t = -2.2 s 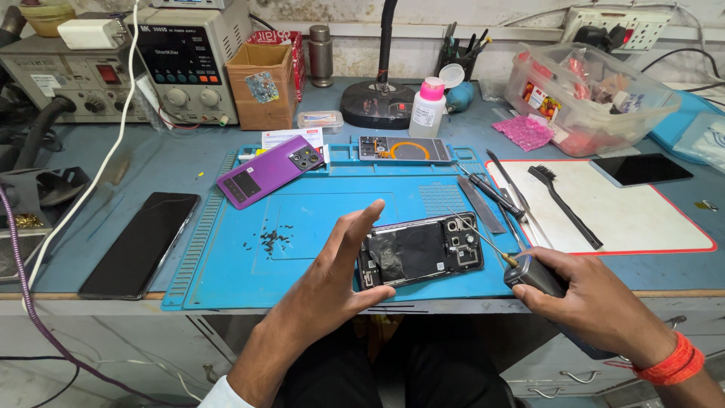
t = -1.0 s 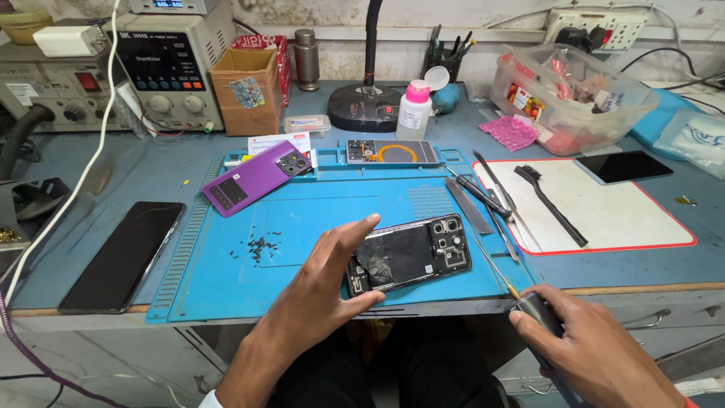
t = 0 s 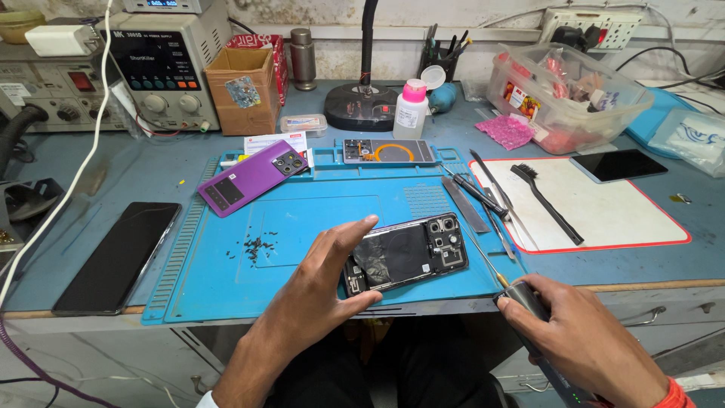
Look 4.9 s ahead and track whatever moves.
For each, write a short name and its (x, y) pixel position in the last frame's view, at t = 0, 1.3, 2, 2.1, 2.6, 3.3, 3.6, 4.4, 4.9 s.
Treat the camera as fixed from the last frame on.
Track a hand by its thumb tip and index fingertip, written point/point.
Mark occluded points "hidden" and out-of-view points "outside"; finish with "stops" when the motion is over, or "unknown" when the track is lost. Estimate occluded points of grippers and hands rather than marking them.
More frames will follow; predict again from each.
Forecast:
gray electric rotary tool with long thin bit: (530, 311) (530, 305) (521, 341) (516, 352) (510, 385) (502, 386) (502, 387) (498, 382) (505, 368)
left hand: (381, 304)/(372, 216) (381, 303)/(372, 218) (398, 292)/(382, 217) (409, 302)/(397, 228) (391, 332)/(413, 284) (374, 330)/(388, 260) (373, 334)/(386, 258) (364, 343)/(399, 281) (344, 308)/(371, 240)
right hand: (500, 302)/(518, 313) (504, 298)/(518, 308) (501, 352)/(503, 326) (499, 367)/(494, 333) (513, 403)/(482, 365) (514, 404)/(476, 363) (510, 403)/(474, 364) (503, 406)/(471, 359) (486, 396)/(472, 347)

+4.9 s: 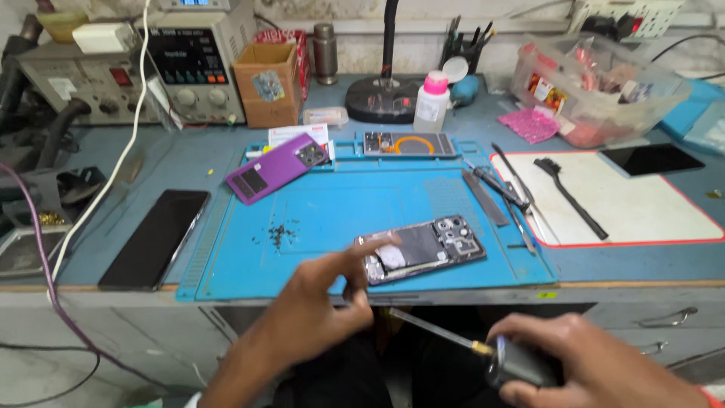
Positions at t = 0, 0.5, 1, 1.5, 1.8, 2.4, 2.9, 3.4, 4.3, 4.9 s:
gray electric rotary tool with long thin bit: (526, 365) (515, 241) (523, 242) stops
left hand: (364, 298)/(393, 233) (334, 212)/(343, 193) (303, 200)/(302, 198) (360, 249)/(357, 215) (355, 266)/(323, 219) (307, 246)/(264, 208) (323, 251)/(291, 216) (346, 270)/(312, 220) (325, 236)/(284, 196) (279, 238)/(280, 209)
right hand: (505, 392)/(492, 343) (481, 238)/(491, 230) (502, 216)/(497, 232) stops

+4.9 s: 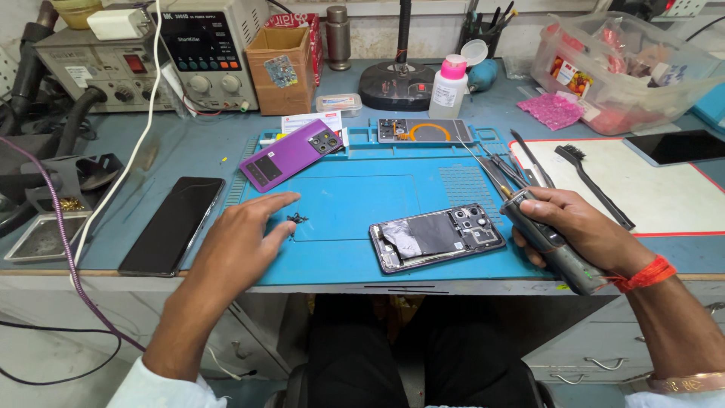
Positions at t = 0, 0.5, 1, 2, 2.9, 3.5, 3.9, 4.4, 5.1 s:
gray electric rotary tool with long thin bit: (545, 232) (546, 233) (547, 232) (545, 233) (545, 235) (550, 239) (589, 323) (592, 336) (588, 339)
left hand: (293, 228)/(294, 198) (302, 247)/(289, 206) (294, 231)/(278, 177) (283, 221)/(295, 204) (273, 207)/(270, 162) (413, 280)/(403, 204) (419, 285)/(407, 206) (416, 281)/(402, 210) (416, 282)/(400, 214)
right hand: (522, 204)/(518, 224) (524, 204)/(519, 225) (525, 203)/(521, 224) (523, 204)/(520, 224) (525, 204)/(519, 223) (532, 212)/(522, 224) (560, 330)/(583, 320) (567, 341)/(581, 326) (561, 343)/(573, 325)

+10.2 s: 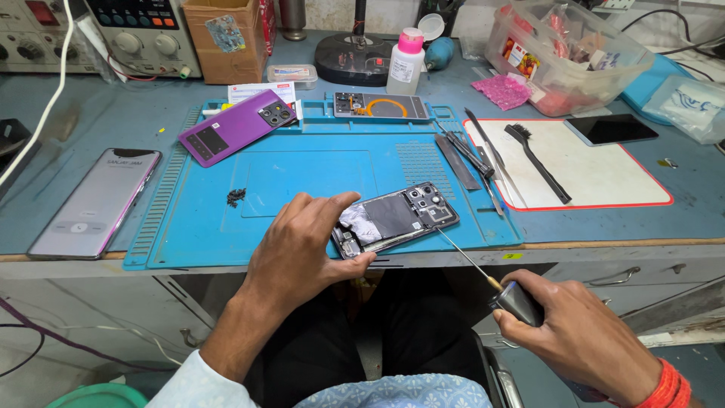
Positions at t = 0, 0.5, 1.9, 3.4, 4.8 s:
gray electric rotary tool with long thin bit: (522, 306) (492, 310) (504, 311) (502, 315) (555, 254)
left hand: (369, 262)/(352, 197) (400, 281)/(406, 258) (250, 206)/(241, 205) (155, 232)/(72, 189) (355, 248)/(357, 160)
right hand: (500, 313)/(511, 297) (478, 333)/(475, 288) (488, 333)/(475, 289) (487, 334)/(475, 294) (544, 272)/(531, 230)

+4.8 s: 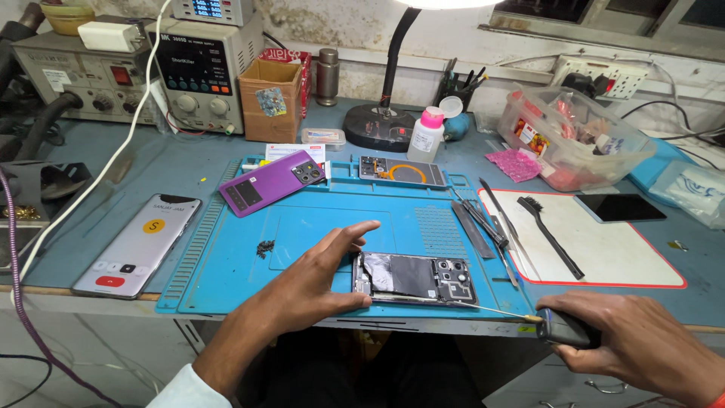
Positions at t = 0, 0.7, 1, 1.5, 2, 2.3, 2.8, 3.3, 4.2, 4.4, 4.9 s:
gray electric rotary tool with long thin bit: (569, 330) (566, 330) (557, 328) (545, 325) (537, 325) (531, 341) (515, 364) (510, 371) (468, 372) (462, 372) (480, 367)
left hand: (369, 307)/(377, 222) (371, 308)/(376, 222) (372, 308)/(377, 223) (371, 307)/(376, 223) (372, 311)/(377, 225) (374, 311)/(378, 227) (375, 309)/(382, 231) (377, 309)/(385, 230) (379, 314)/(381, 234) (379, 316)/(379, 230) (194, 225)/(160, 183)
right hand: (559, 349)/(544, 303) (556, 353)/(538, 306) (549, 353)/(527, 304) (537, 348)/(515, 298) (531, 351)/(513, 300) (516, 364)/(510, 312) (498, 379)/(495, 329) (497, 387)/(497, 339) (453, 387)/(454, 333) (450, 389)/(448, 336) (467, 384)/(468, 338)

